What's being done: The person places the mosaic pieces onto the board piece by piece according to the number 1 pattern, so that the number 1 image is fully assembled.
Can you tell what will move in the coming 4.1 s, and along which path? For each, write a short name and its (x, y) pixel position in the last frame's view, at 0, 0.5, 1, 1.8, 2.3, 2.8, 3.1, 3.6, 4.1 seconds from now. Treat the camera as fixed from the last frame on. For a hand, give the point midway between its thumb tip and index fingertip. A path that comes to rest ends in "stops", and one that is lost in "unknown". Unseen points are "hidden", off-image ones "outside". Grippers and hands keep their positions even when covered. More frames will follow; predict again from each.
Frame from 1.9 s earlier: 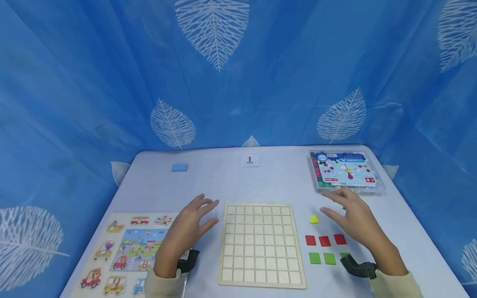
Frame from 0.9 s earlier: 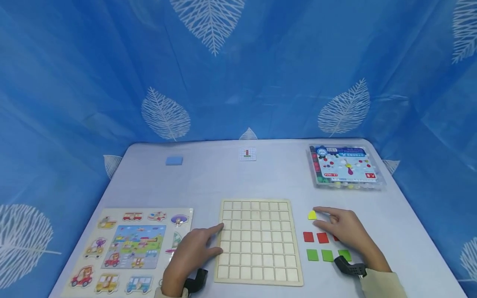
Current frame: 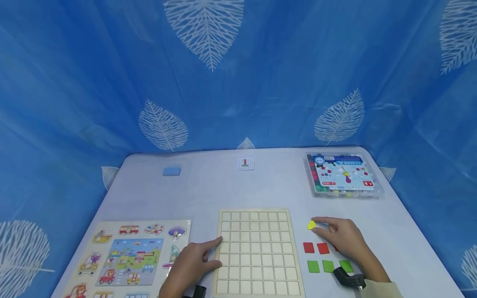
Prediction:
yellow triangular mosaic piece: (312, 225) (312, 225) (312, 225) (284, 218) (259, 216) (248, 223) (246, 225) stops
right hand: (315, 227) (315, 227) (315, 226) (287, 218) (261, 216) (249, 222) (248, 225) stops

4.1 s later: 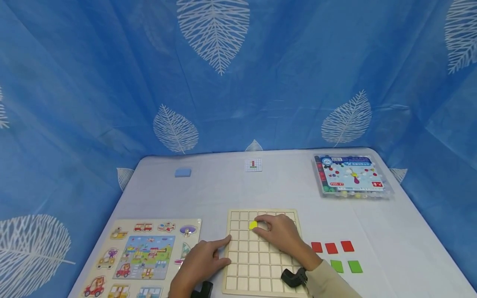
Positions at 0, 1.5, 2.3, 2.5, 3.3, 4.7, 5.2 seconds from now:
right hand: (255, 227) (256, 226) (301, 220) (319, 229) (323, 249) stops

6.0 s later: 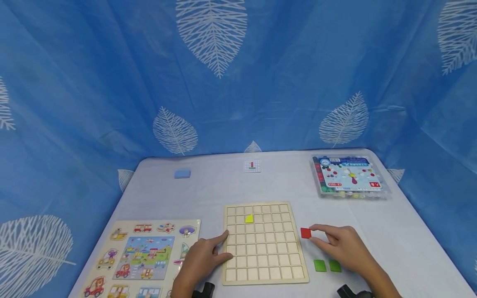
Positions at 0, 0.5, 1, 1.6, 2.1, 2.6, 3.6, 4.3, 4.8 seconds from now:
red square mosaic piece: (306, 233) (292, 226) (275, 227) (265, 225) (259, 220) stops
right hand: (312, 237) (298, 229) (280, 229) (269, 226) (263, 220) (263, 220) (263, 219) (264, 217) (273, 213)

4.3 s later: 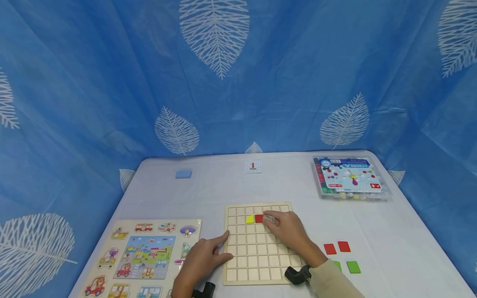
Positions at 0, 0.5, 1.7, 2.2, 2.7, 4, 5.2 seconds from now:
red square mosaic piece: (344, 247) (344, 247) (344, 247) (345, 246) (344, 247) (346, 243) (303, 225)
right hand: (265, 218) (274, 214) (349, 246) (350, 249) (350, 250) (352, 244) (308, 226)

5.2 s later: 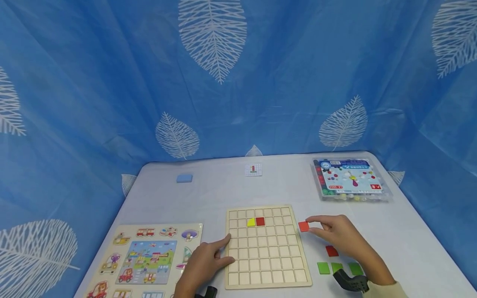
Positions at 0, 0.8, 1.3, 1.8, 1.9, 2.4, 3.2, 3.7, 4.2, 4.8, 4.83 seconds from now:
red square mosaic piece: (303, 227) (277, 232) (265, 230) (261, 230) stops
right hand: (309, 228) (280, 233) (269, 231) (264, 231) (265, 231) (265, 231) (268, 231) (284, 234) (324, 238) (336, 247) (336, 247)

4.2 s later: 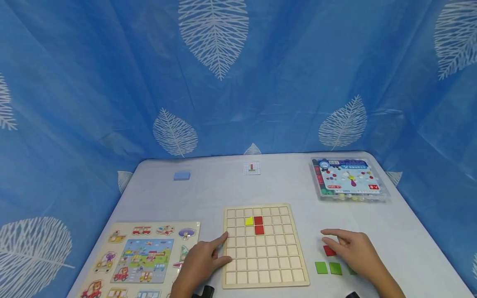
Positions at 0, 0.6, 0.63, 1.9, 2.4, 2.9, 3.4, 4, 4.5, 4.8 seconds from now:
red square mosaic piece: (329, 251) (329, 250) (330, 250) (329, 250) (329, 249) (330, 247) (322, 241) (300, 236) (283, 239) (273, 237)
right hand: (323, 238) (334, 247) (334, 247) (334, 254) (334, 252) (335, 250) (327, 244) (304, 239) (287, 240) (277, 240)

